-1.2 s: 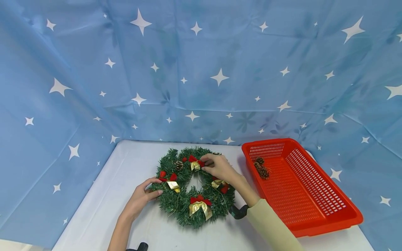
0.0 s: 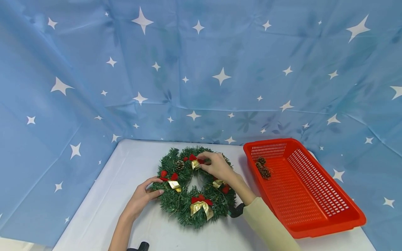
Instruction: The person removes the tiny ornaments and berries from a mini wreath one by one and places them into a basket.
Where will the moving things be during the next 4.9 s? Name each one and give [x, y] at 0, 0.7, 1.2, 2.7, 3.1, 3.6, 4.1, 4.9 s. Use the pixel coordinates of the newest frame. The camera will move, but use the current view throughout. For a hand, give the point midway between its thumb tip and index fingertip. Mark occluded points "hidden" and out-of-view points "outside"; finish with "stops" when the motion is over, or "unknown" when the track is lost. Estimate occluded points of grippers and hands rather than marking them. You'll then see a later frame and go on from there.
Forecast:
small pine cone: [180, 166] [180, 166] [180, 166] [182, 163] [182, 162] [184, 161] [191, 163] [216, 163]
right hand: [201, 163] [200, 164] [193, 164] [179, 165] [181, 164] [185, 163] [193, 164] [218, 163]

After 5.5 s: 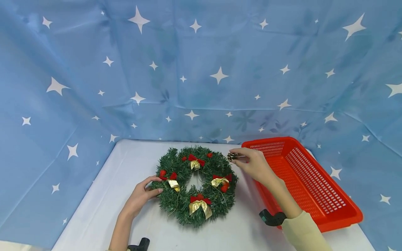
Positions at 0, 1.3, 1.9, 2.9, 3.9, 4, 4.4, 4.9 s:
small pine cone: [232, 157] [259, 158] [267, 157] [272, 159] [266, 165] stops
right hand: [235, 158] [263, 157] [270, 159] [275, 159] [270, 164] [270, 165] [272, 164] [269, 160]

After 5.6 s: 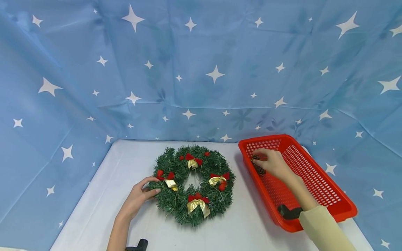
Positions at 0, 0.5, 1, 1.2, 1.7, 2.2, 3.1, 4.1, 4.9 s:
right hand: [256, 158] [252, 160] [247, 163] [245, 165] [238, 171] [230, 180] [225, 186] stops

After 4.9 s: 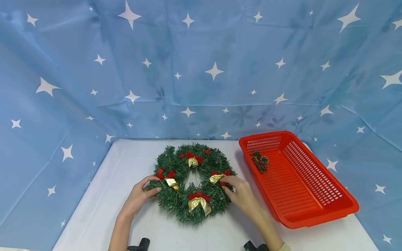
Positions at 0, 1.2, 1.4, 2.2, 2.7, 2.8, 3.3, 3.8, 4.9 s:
red berry ornament: [224, 183] [233, 174] [236, 172] [245, 163] [252, 160] [253, 159] [260, 154] [265, 150] [270, 152]
right hand: [225, 185] [235, 176] [238, 174] [247, 165] [254, 161] [256, 161] [263, 155] [268, 152] [272, 153]

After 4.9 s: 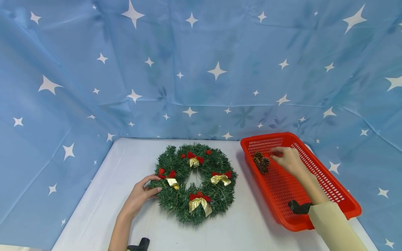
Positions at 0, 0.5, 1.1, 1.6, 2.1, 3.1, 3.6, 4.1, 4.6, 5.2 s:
red berry ornament: [272, 153] [272, 158] [271, 165] [271, 168] [271, 169] stops
right hand: [274, 155] [274, 160] [274, 166] [273, 168] [273, 170] [273, 163] [267, 157] [262, 152] [257, 148] [247, 146]

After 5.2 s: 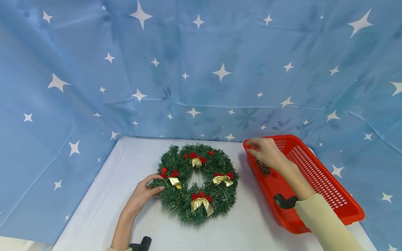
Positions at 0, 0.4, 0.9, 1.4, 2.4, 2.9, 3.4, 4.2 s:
right hand: [250, 148] [245, 148] [236, 148] [230, 149] [219, 151] [215, 153] [211, 153] [215, 152]

